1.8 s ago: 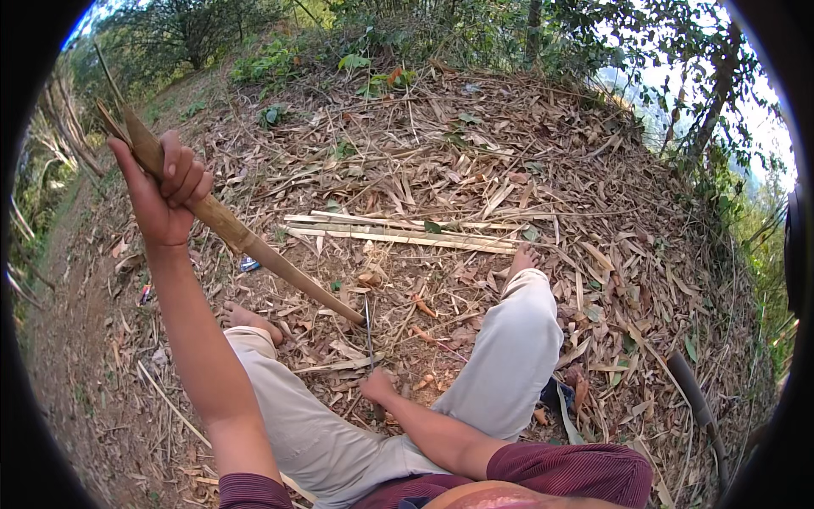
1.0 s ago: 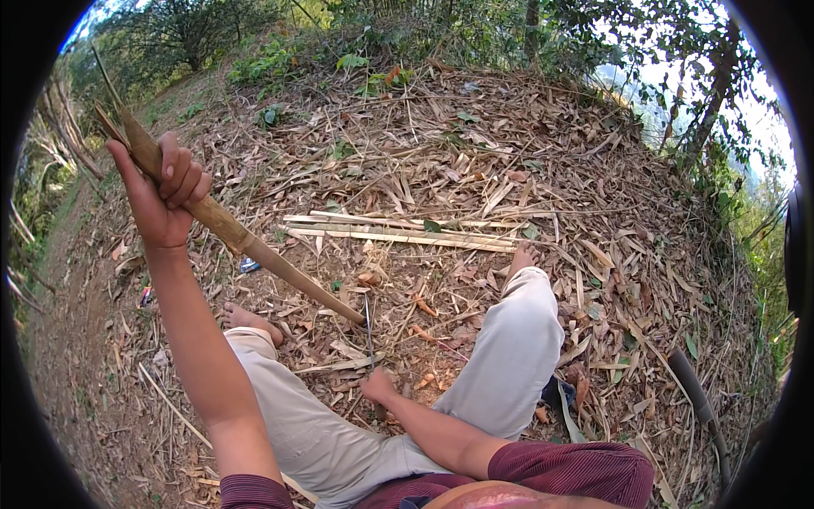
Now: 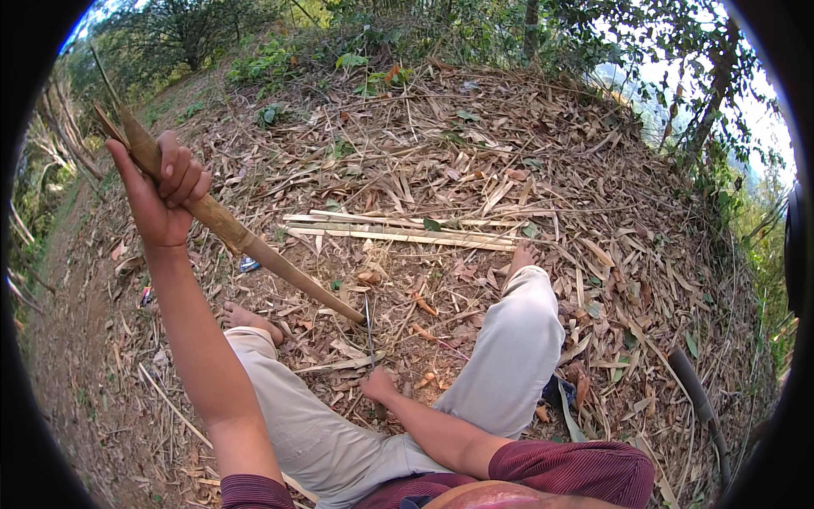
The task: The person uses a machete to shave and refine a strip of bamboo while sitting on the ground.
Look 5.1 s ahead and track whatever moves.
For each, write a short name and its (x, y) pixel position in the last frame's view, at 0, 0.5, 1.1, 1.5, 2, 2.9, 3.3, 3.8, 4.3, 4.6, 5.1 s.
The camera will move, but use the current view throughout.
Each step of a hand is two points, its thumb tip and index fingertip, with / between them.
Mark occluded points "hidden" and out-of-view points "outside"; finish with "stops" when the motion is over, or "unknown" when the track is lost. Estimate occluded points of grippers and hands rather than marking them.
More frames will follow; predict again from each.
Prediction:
wide split bamboo strip: (242, 238) (242, 239) (243, 240) (248, 240) (247, 240) (248, 240) (250, 239) (293, 262) (446, 237) (362, 238) (286, 259)
right hand: (360, 379)/(377, 375) (361, 379)/(377, 374) (361, 378)/(379, 375) (362, 379)/(379, 375) (362, 380)/(378, 375) (481, 484)/(493, 493) (423, 345)/(405, 336) (327, 305)/(333, 262) (423, 233)/(417, 225) (430, 233)/(431, 228) (388, 248)/(383, 240)

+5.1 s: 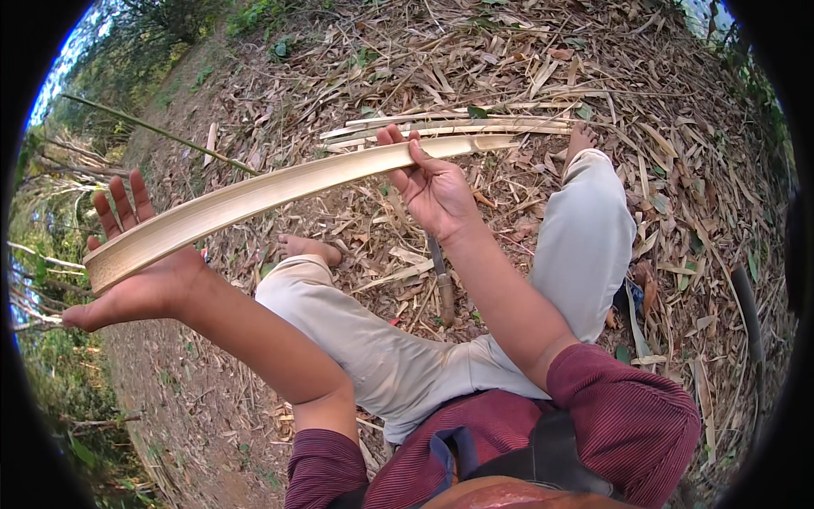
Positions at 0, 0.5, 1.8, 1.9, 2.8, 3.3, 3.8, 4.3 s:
wide split bamboo strip: (293, 182) (280, 211) (281, 214) (281, 213) (282, 217) (277, 220) (274, 219) (253, 219)
machete with wooden handle: (439, 262) (439, 262) (439, 262) (439, 262) (439, 262) (430, 254) (429, 251) (415, 263)
left hand: (67, 319)/(89, 236) (52, 279)/(87, 272) (65, 236)/(104, 270) (64, 240)/(106, 271) (62, 261)/(102, 277) (54, 266)/(103, 277) (66, 259)/(107, 284) (58, 255)/(97, 244)
right hand: (417, 141)/(410, 134) (391, 169)/(361, 189) (418, 276)/(421, 278) (417, 276)/(421, 278) (419, 261)/(424, 261) (434, 270)/(442, 256) (429, 272)/(442, 255) (420, 262)/(418, 262)

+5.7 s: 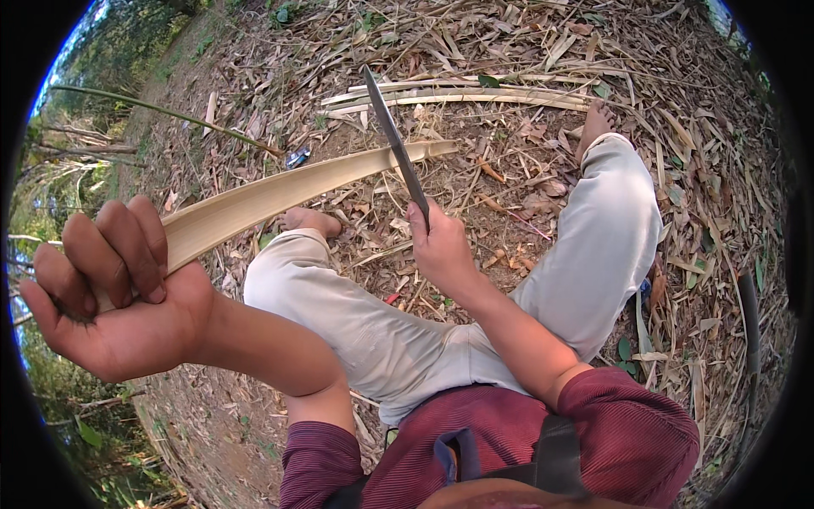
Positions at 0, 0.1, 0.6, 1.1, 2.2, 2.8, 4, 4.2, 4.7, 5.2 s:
wide split bamboo strip: (273, 193) (272, 193) (281, 179) (262, 181) (260, 183) (258, 183) (235, 196) stops
machete with wooden handle: (410, 176) (410, 177) (407, 170) (396, 170) (389, 174) (387, 175) (383, 177) (389, 177) (376, 184) (373, 179)
left hand: (37, 283)/(91, 314) (38, 270)/(91, 306) (37, 253)/(83, 283) (40, 258)/(86, 255) (64, 237)/(93, 262) (61, 242)/(94, 267) (40, 240)/(86, 268) (52, 246)/(88, 268) (52, 246)/(98, 266) (64, 242)/(103, 267)
right hand: (413, 207)/(417, 213) (415, 205)/(420, 211) (408, 204)/(411, 207) (403, 205)/(406, 208) (399, 208)/(402, 211) (397, 209)/(399, 212) (410, 210)/(412, 211) (409, 211)/(413, 209) (401, 215)/(405, 217) (402, 204)/(403, 206)

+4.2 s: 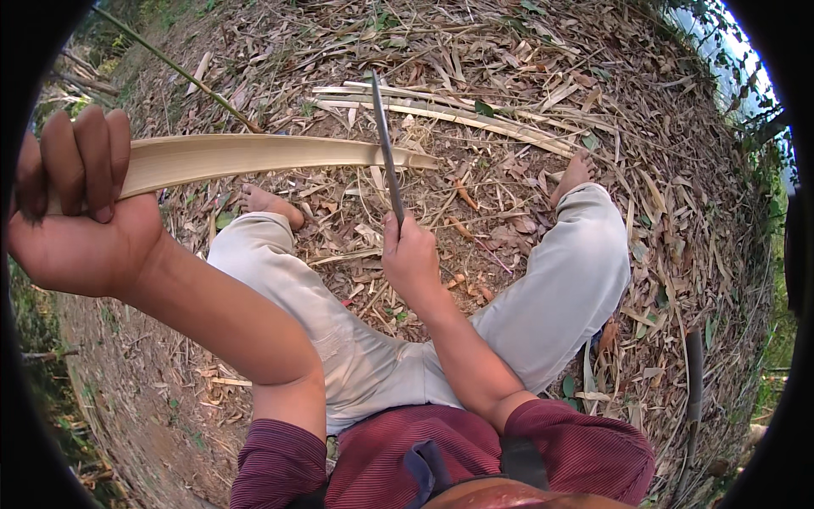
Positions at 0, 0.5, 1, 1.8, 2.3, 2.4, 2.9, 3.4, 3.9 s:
wide split bamboo strip: (239, 154) (237, 157) (229, 158) (240, 158) (240, 157) (238, 159) (236, 160) (199, 172) (296, 204)
machete with wooden handle: (392, 182) (378, 184) (380, 178) (421, 225) (421, 225) (421, 225) (420, 226) (426, 225) (426, 171)
right hand: (389, 219)/(392, 219) (380, 222)/(382, 224) (383, 210)/(382, 213) (411, 227)/(412, 238) (407, 223)/(407, 236) (407, 223)/(407, 237) (405, 225)/(407, 235) (414, 217)/(412, 220) (377, 205)/(395, 167)

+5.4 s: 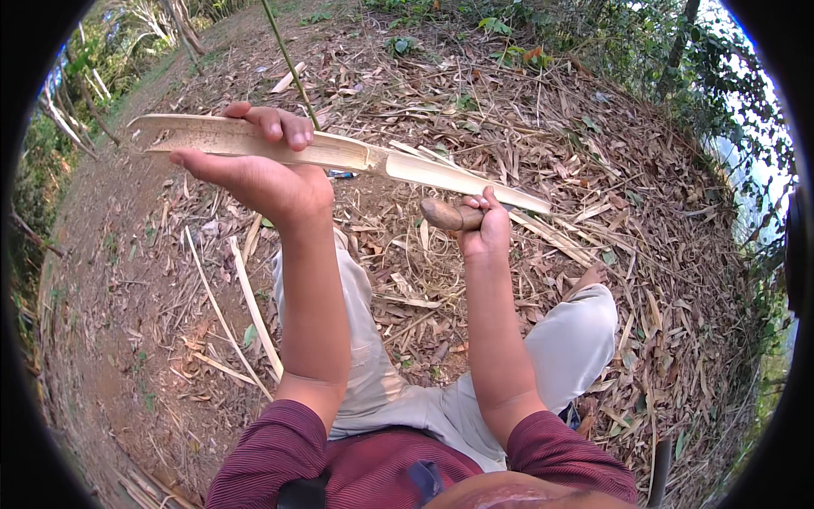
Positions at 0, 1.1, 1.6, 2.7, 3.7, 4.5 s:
wide split bamboo strip: (369, 158) (384, 208) (482, 96) (429, 154) (357, 299) (368, 324)
machete with wooden handle: (468, 216) (454, 236) (489, 170) (477, 207) (397, 293) (390, 306)
left hand: (176, 160)/(250, 117) (205, 116)/(339, 98) (447, 121)/(423, 115) (334, 96)/(395, 94) (268, 308)/(300, 342) (286, 356)/(327, 377)
right hand: (493, 188)/(486, 190) (426, 251)/(431, 250) (463, 164)/(459, 171) (478, 176)/(476, 179) (405, 334)/(411, 321) (415, 334)/(416, 331)

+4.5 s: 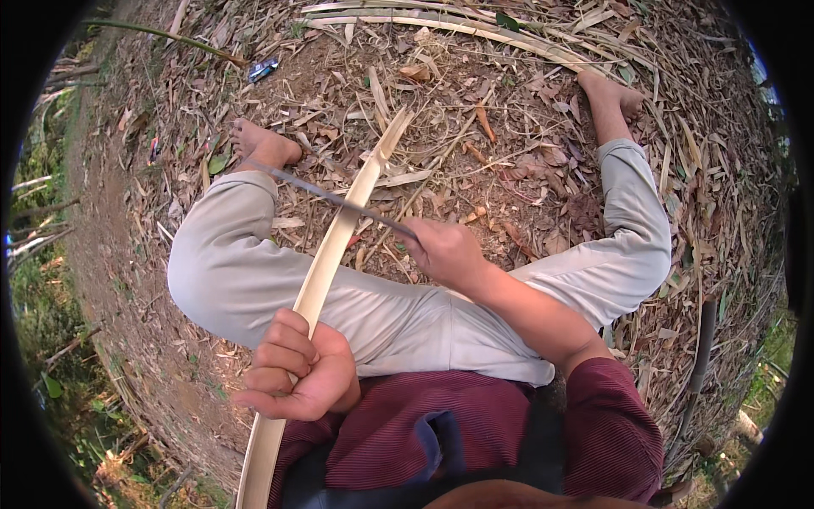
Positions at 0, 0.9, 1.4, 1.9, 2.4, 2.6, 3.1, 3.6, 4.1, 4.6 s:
wide split bamboo strip: (313, 290) (313, 282) (317, 288) (283, 271) (250, 301) (261, 298) (240, 286) (235, 279) (224, 289) (253, 287)
machete with wooden handle: (361, 210) (402, 163) (387, 190) (430, 157) (434, 174) (431, 171) (426, 165) (456, 163) (376, 197) (377, 200)
left hand: (233, 400)/(292, 384) (238, 358)/(291, 359) (250, 364)/(304, 359) (209, 399)/(250, 334) (179, 490)/(178, 410) (200, 489)/(200, 401) (170, 440)/(180, 363) (158, 417)/(174, 350) (144, 420)/(170, 356) (172, 444)/(201, 376)
right hand: (404, 234)/(406, 229) (426, 189)/(436, 189) (422, 196)/(431, 192) (441, 192)/(449, 196) (446, 214)/(451, 214) (448, 207)/(452, 204) (445, 200)/(451, 200) (468, 196)/(474, 201) (404, 237)/(409, 231) (416, 225)/(423, 223)

